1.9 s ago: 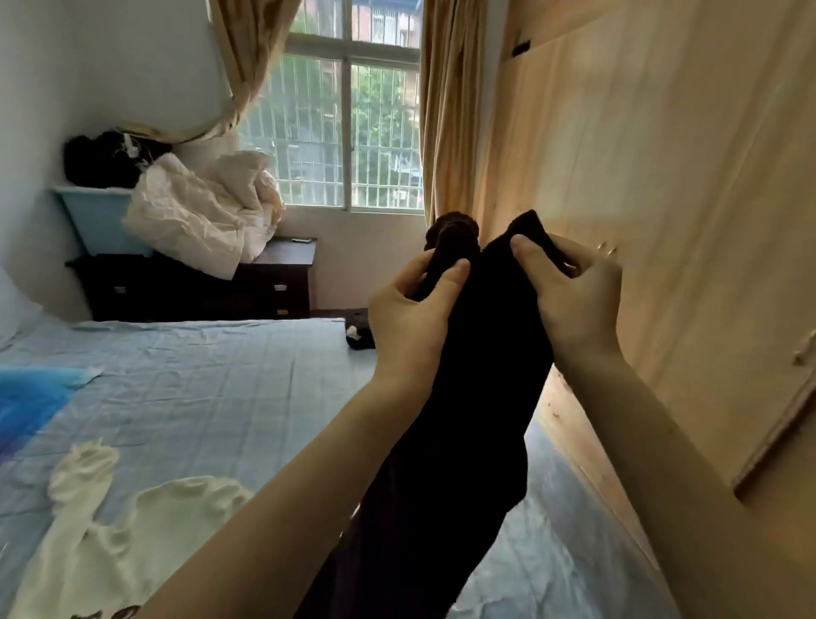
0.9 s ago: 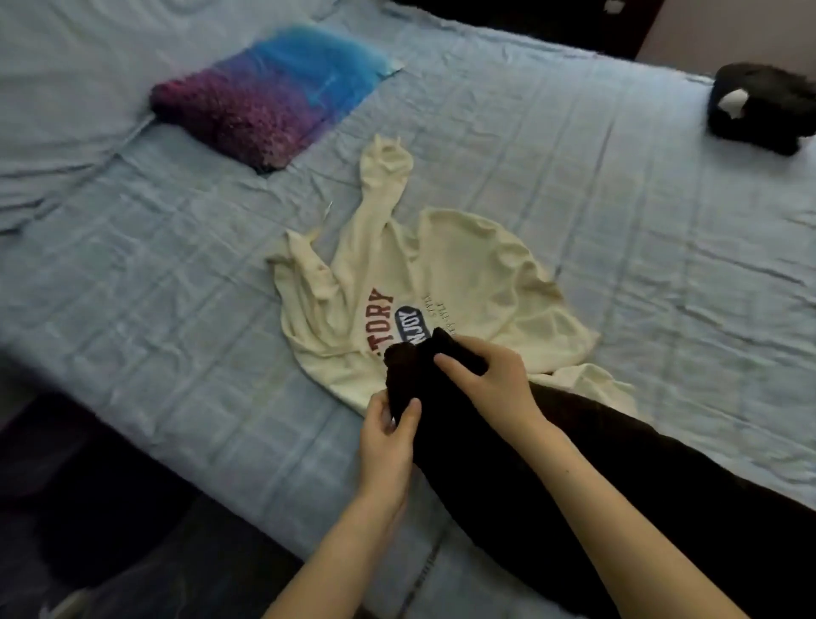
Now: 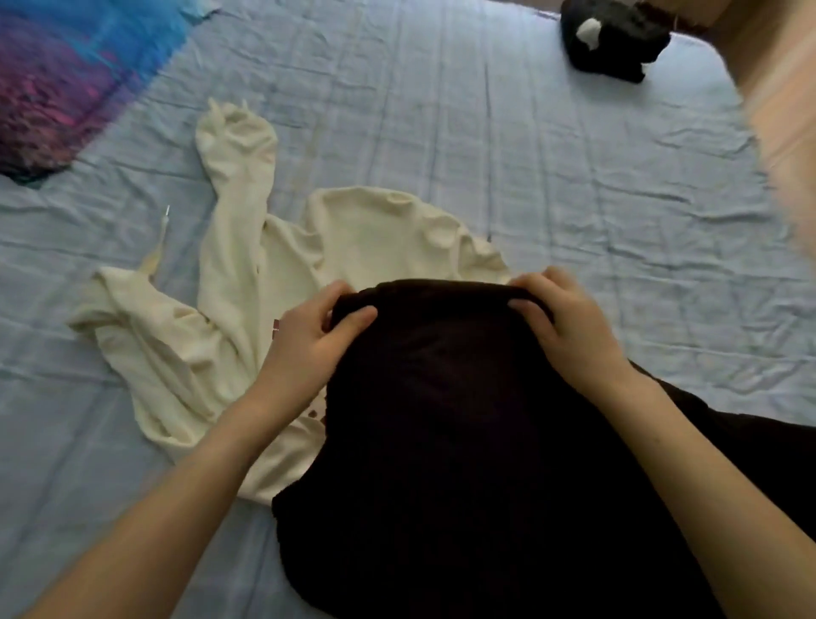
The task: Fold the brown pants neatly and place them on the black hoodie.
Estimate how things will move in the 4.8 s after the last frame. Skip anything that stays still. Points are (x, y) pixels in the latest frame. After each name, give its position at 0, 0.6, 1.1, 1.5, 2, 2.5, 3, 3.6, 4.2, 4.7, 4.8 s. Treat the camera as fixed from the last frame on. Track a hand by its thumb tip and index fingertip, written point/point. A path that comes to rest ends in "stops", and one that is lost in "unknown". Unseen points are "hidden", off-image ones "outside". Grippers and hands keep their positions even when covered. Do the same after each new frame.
dark brown pants: (548, 491) (556, 484) (601, 467) (643, 432) (610, 418) (602, 414) (548, 408) (574, 437) (634, 467) (743, 518) (774, 530)
left hand: (374, 306)/(363, 318) (451, 375)/(444, 344) (667, 397)/(676, 367) (682, 333)/(668, 328) (639, 322)/(634, 316) (588, 322)/(582, 311) (639, 369)/(627, 340) (661, 522)/(645, 481) outside/(794, 521) outside outside
right hand: (514, 298)/(507, 295) (506, 392)/(510, 356) (813, 460)/(809, 413) outside (808, 383)/(786, 373) (807, 369)/(810, 363) (737, 369)/(733, 341) (809, 501)/(785, 458) outside outside outside

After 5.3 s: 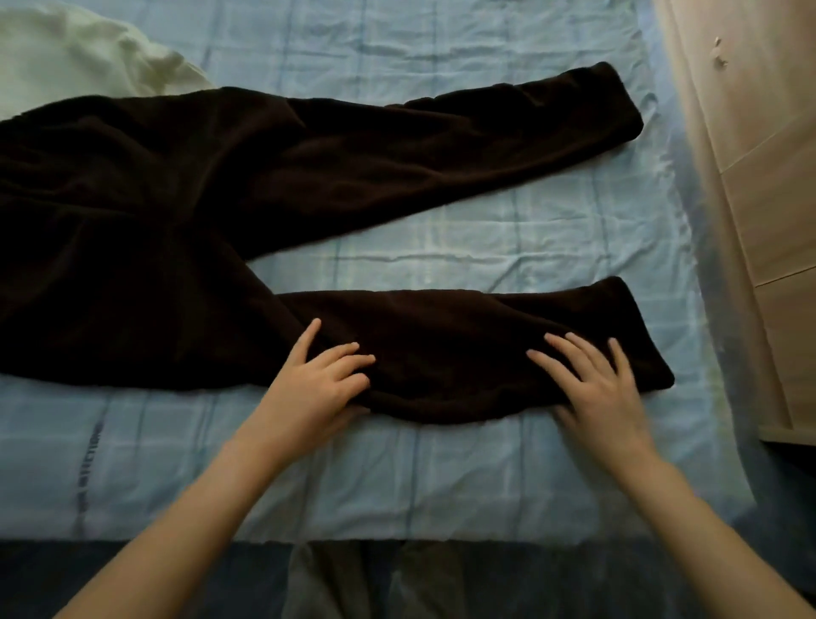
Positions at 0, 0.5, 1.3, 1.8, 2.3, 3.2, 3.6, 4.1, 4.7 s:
dark brown pants: (223, 249) (235, 237) (249, 251) (245, 276) (220, 280) (108, 273) (90, 265) (207, 255) (232, 239)
left hand: (365, 412)/(363, 382) (378, 255)/(370, 225) (401, 397)/(412, 370) (411, 401)/(410, 356) (275, 399)/(282, 351) outside outside (147, 332)/(169, 308) (220, 114)/(211, 94)
right hand: (562, 418)/(542, 362) (590, 286)/(594, 270) (628, 413)/(581, 375) (474, 399)/(471, 350) (332, 393)/(342, 344) (41, 374)/(25, 337) (10, 373)/(12, 335) (218, 306)/(234, 282) (389, 115)/(381, 98)

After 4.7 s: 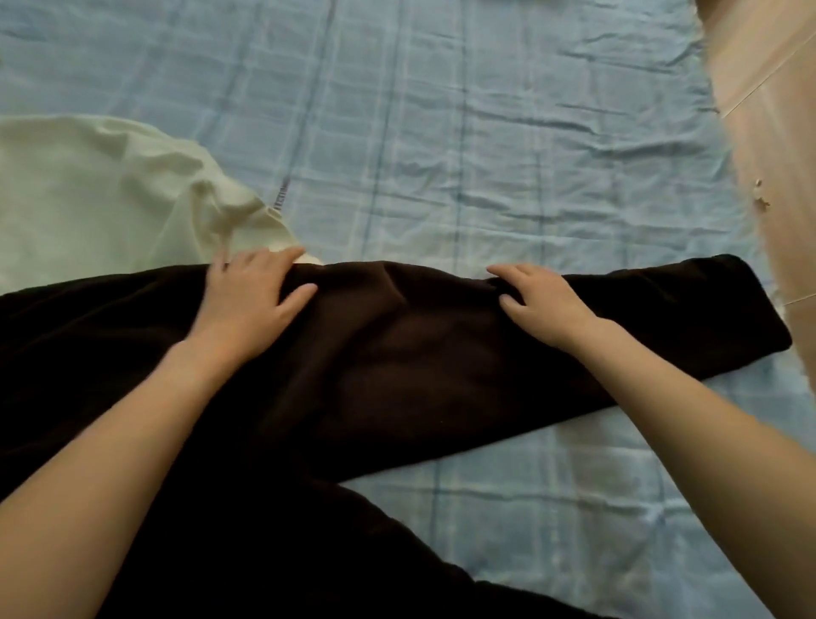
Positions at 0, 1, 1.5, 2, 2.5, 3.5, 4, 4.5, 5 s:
dark brown pants: (300, 440) outside outside outside outside outside outside outside outside
left hand: (308, 283)/(296, 251) (147, 580)/(143, 579) outside outside outside outside outside outside outside
right hand: (504, 295)/(490, 267) outside outside outside outside outside outside outside outside

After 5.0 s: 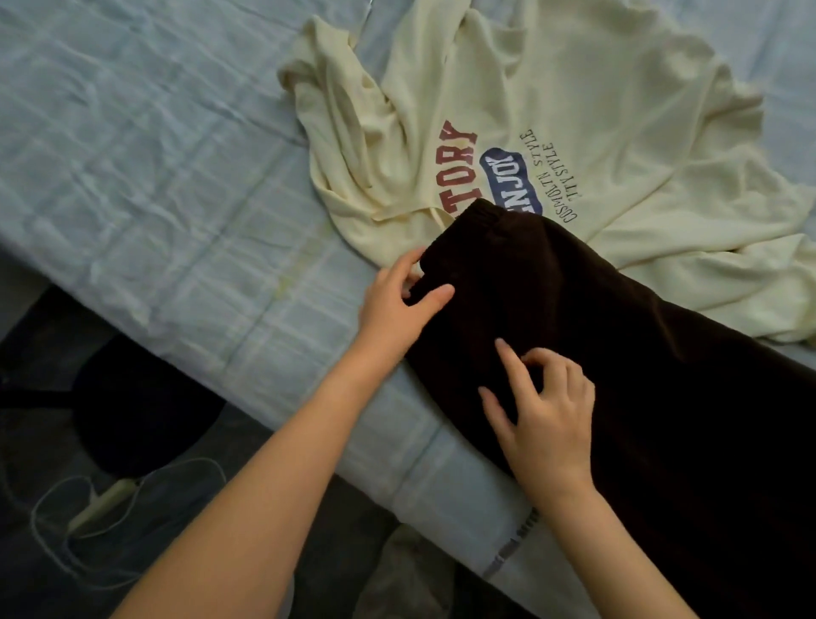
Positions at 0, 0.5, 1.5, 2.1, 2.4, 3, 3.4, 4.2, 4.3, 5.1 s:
dark brown pants: (669, 434) (700, 445) (692, 436) (784, 485) (812, 518) outside outside outside outside outside
left hand: (447, 289)/(428, 257) (417, 304)/(411, 257) (431, 321)/(415, 307) (560, 422)/(554, 359) (548, 381)/(555, 320) (640, 407)/(664, 364) outside outside outside outside
right hand: (498, 384)/(513, 347) (511, 379)/(517, 340) (541, 373)/(556, 322) (536, 325)/(558, 238) (588, 376)/(609, 299) outside outside outside outside outside

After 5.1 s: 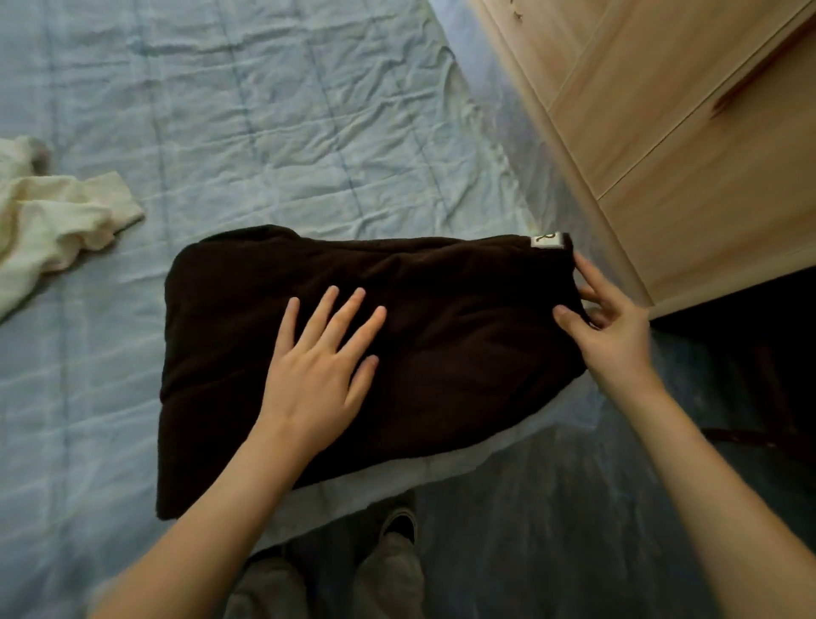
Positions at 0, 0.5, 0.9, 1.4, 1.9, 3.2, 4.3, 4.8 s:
dark brown pants: (357, 351) (369, 346) (381, 349) (376, 350) (312, 360) (133, 399) (266, 375) (276, 359)
left hand: (371, 357)/(374, 312) (377, 357)/(379, 312) (330, 345)/(331, 295) (216, 346)/(179, 303) (176, 401)/(104, 329) outside (252, 336)/(277, 285) (276, 299)/(273, 222)
right hand: (555, 310)/(572, 254) (491, 319)/(505, 267) (454, 319)/(470, 263) (371, 341)/(378, 288) (227, 387)/(232, 331) (316, 367)/(315, 312) (332, 362)/(362, 314) (343, 362)/(372, 320)

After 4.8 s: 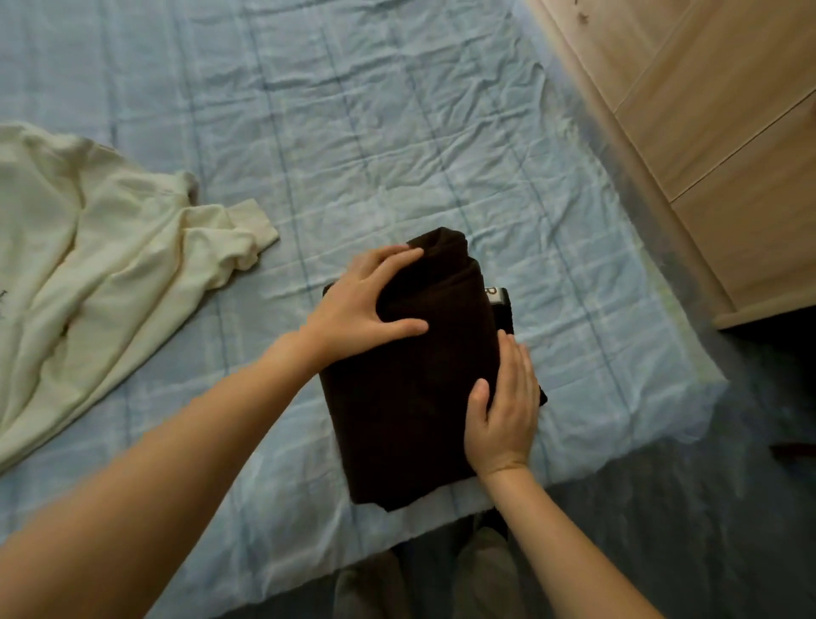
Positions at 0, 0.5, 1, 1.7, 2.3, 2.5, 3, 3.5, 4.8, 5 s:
dark brown pants: (421, 370) (434, 424) (440, 433) (438, 432) (571, 592) hidden hidden outside outside outside
left hand: (425, 317)/(417, 246) (395, 389)/(353, 349) (389, 407)/(341, 355) (390, 429)/(372, 363) (486, 512)/(463, 388) unknown
right hand: (482, 374)/(501, 334) (472, 366)/(452, 324) (475, 478)/(562, 408) (489, 462)/(540, 399) (699, 609)/(756, 462) unknown

